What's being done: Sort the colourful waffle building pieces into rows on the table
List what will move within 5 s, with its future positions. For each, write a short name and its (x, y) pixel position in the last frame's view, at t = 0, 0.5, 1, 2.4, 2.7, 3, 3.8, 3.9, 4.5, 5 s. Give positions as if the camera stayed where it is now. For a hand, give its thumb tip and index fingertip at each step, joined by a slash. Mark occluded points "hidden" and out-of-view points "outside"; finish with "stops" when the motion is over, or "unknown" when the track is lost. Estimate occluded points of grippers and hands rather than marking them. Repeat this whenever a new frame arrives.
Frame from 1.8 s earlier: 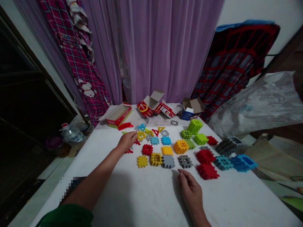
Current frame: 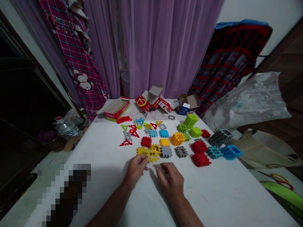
yellow square window waffle piece: (152, 154) (155, 148) stops
grey triangle waffle piece: (128, 138) (128, 138) (128, 138) (126, 136) (125, 134) (134, 142) stops
left hand: (151, 157)/(149, 158) (151, 147)/(150, 150) (152, 148)/(150, 151) (128, 139)/(126, 135) (123, 138)/(125, 132) (132, 147)/(136, 139) (124, 135)/(127, 136) (125, 136)/(127, 137) (127, 141)/(125, 139) (130, 143)/(132, 139)
right hand: (159, 167)/(160, 167) (168, 167)/(166, 168) (168, 167)/(166, 168) (167, 167)/(166, 168) stops

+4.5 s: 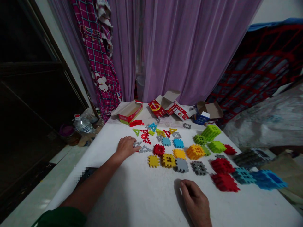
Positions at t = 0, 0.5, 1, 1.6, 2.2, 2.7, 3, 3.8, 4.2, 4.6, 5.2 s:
grey triangle waffle piece: (138, 144) (142, 146) (146, 149) stops
red triangle waffle piece: (147, 141) (147, 141) (147, 141) (147, 141) (147, 141) (148, 139) (146, 137) (150, 138) (144, 138) (142, 140) (153, 141)
left hand: (139, 146)/(136, 143) (141, 149)/(144, 145) (146, 152)/(147, 147) (145, 153)/(147, 149) (145, 148)/(145, 144) (152, 142)/(146, 142) (143, 143)/(144, 142) (147, 140)/(148, 141) (141, 139)/(139, 144) (136, 140)/(140, 141) (149, 142)/(150, 143)

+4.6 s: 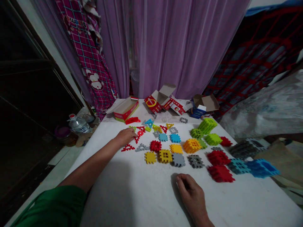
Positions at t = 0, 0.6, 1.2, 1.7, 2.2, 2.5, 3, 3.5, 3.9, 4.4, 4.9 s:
red triangle waffle piece: (128, 148) (128, 148) (128, 148) (130, 139) (129, 137) (133, 140) (135, 141) (147, 137) stops
red triangle waffle piece: (138, 137) (149, 138) stops
left hand: (133, 138)/(136, 139) (146, 139)/(147, 139) (127, 150)/(129, 149) (129, 137)/(130, 139) (127, 136)/(128, 138) (131, 141)/(131, 142) (132, 142)/(133, 142) (146, 138)/(146, 139) (146, 140)/(146, 139) (142, 131)/(143, 131) (139, 128)/(140, 129)

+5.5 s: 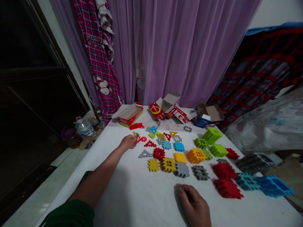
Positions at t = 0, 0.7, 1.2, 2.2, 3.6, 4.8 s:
grey triangle waffle piece: (160, 141) (160, 141) (160, 141) (160, 141) (150, 143) (146, 152)
red triangle waffle piece: (137, 139) (138, 145) (151, 142) stops
left hand: (137, 139)/(136, 142) (136, 144)/(137, 145) (149, 145)/(149, 145) (150, 146)/(149, 146) (149, 144)/(151, 143) (144, 155)/(144, 155)

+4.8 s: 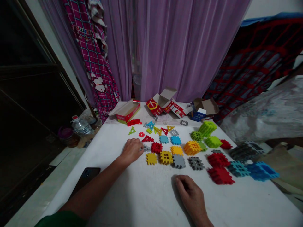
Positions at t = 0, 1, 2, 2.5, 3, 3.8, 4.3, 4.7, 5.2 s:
grey triangle waffle piece: (144, 147) (144, 148) (135, 142) (131, 139) (133, 138) (133, 140) (144, 147) stops
left hand: (142, 150)/(142, 149) (144, 152)/(143, 151) (142, 127)/(143, 127) (127, 139)/(130, 140) (131, 142)/(131, 143) (130, 142)/(131, 143) (142, 150)/(141, 150) stops

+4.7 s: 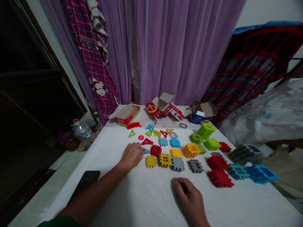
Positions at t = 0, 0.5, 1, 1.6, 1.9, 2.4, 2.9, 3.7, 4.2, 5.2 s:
grey square window waffle piece: (173, 135) (173, 135) (173, 135) (173, 135) (173, 135) (174, 135) (174, 128) (133, 135) (155, 150) (187, 185)
left hand: (142, 153)/(141, 154) (142, 153)/(141, 154) (142, 154)/(142, 154) (150, 138)/(151, 138) (167, 134)/(171, 136) (171, 136)/(173, 135) (171, 128)/(173, 128) (134, 137)/(132, 131) (154, 150)/(153, 143) (183, 175)/(185, 174)
right hand: (175, 182)/(174, 184) (176, 181)/(175, 185) (176, 182)/(175, 184) (184, 182)/(183, 188) (186, 180)/(185, 188) (184, 181)/(183, 188) (184, 179)/(183, 186) (185, 179)/(184, 183) (187, 180)/(185, 183) (200, 189)/(198, 177)

